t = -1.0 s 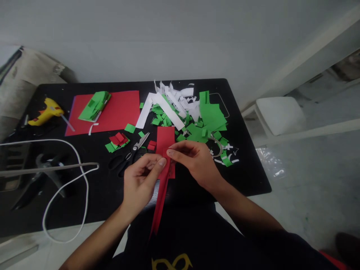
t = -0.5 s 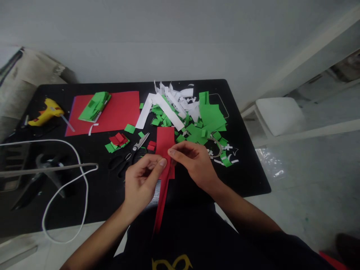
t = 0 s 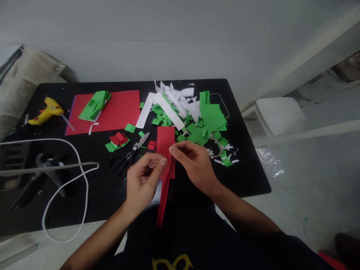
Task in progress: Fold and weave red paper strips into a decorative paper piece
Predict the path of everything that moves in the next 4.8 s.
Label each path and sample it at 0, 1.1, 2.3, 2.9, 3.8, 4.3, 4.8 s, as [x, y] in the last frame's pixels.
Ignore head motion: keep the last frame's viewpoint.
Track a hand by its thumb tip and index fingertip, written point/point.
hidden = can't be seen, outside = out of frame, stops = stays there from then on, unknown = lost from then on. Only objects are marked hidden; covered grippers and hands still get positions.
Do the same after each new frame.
long red paper strip: [164, 187] [172, 187] [182, 183] [184, 186] [165, 167] [164, 181] [160, 177]
left hand: [165, 159]/[165, 163] [163, 156]/[166, 163] [160, 149]/[161, 157] [164, 152]/[162, 159] [145, 154]/[144, 159] [162, 177]/[162, 185] [152, 176]/[154, 182]
right hand: [167, 148]/[169, 151] [166, 153]/[168, 157] [164, 157]/[163, 162] [164, 162]/[165, 169] [170, 173]/[174, 176] [166, 183]/[166, 182] [175, 170]/[176, 169]

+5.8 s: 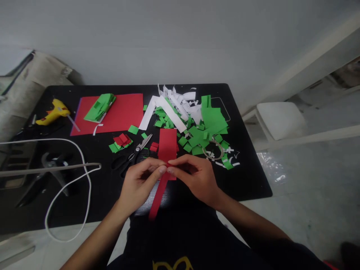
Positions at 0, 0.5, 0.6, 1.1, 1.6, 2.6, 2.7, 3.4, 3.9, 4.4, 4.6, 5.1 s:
long red paper strip: [161, 187] [160, 190] [160, 190] [158, 194] [157, 194] [157, 193] [159, 190] [158, 193] [157, 193] [169, 170] stops
right hand: [166, 170]/[168, 166] [166, 169]/[170, 164] [167, 169]/[171, 164] [167, 170]/[171, 165] [166, 173]/[170, 164] [171, 165]/[172, 165] [172, 164]/[173, 164] [169, 162]/[171, 165] [167, 164]/[170, 166] [169, 160]/[172, 162] [167, 164]/[170, 166] [170, 161]/[172, 164]

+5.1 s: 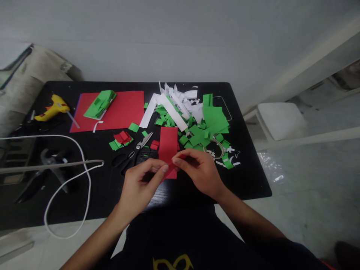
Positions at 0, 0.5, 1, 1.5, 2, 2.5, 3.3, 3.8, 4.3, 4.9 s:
right hand: [171, 160]/[173, 162] [169, 166]/[170, 165] [168, 167]/[171, 161] [170, 168]/[173, 161] [167, 167]/[173, 161] [168, 167]/[177, 155] [168, 165]/[177, 153] [167, 166]/[177, 154] [169, 163]/[179, 152] [167, 168]/[170, 162]

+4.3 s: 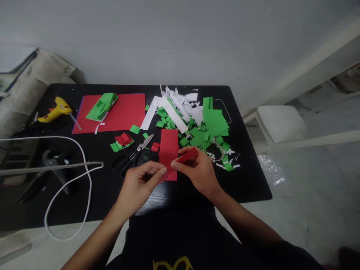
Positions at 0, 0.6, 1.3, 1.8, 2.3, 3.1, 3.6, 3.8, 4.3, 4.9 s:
right hand: [170, 165]/[179, 154] [167, 170]/[171, 164] [166, 170]/[168, 172] [167, 168]/[168, 175] [170, 163]/[171, 166] [167, 168]/[169, 170] [167, 170]/[168, 170] [168, 170]/[170, 171] [172, 168]/[175, 166] [182, 156]/[182, 155]

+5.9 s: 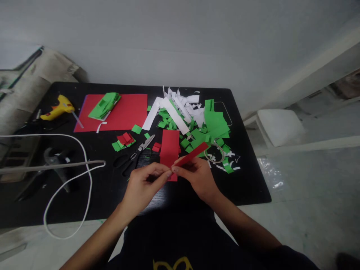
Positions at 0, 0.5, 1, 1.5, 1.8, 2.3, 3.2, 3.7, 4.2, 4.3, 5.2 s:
long red paper strip: [177, 165] [186, 158] [178, 165] [180, 169] [179, 168] [181, 164] [177, 161] [174, 165] [175, 173] [175, 174] [180, 176]
left hand: [170, 173]/[171, 174] [165, 174]/[165, 177] [171, 173]/[172, 176] [173, 177]/[172, 182] [174, 170]/[174, 174] [167, 175]/[167, 180] [170, 173]/[172, 171] [171, 173]/[165, 177] [174, 176]/[170, 176] [173, 177]/[171, 170] [173, 180]/[173, 186]
right hand: [170, 169]/[174, 164] [184, 156]/[187, 152] [172, 169]/[177, 160] [188, 154]/[194, 148] [181, 159]/[187, 154] [192, 147]/[198, 143] [174, 167]/[173, 156] [170, 167]/[173, 162] [186, 148]/[191, 147] [188, 147]/[193, 146] [179, 157]/[184, 151]

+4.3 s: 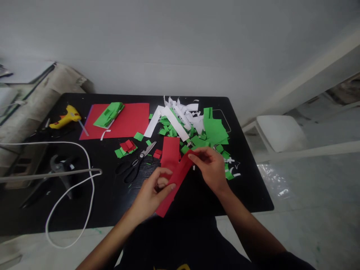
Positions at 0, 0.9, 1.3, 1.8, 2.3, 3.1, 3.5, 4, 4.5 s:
long red paper strip: [176, 181] [181, 183] [176, 171] [174, 172] [174, 172] [175, 176] stops
left hand: [174, 184]/[172, 176] [174, 187]/[174, 192] [164, 175]/[164, 176] [163, 174]/[161, 173] [163, 175]/[164, 171] [163, 177]/[160, 175] [162, 178]/[159, 179] stops
right hand: [188, 154]/[193, 152] [179, 163]/[185, 158] [185, 159]/[184, 160] [181, 167]/[182, 162] [181, 167]/[183, 165] [183, 167]/[185, 167] stops

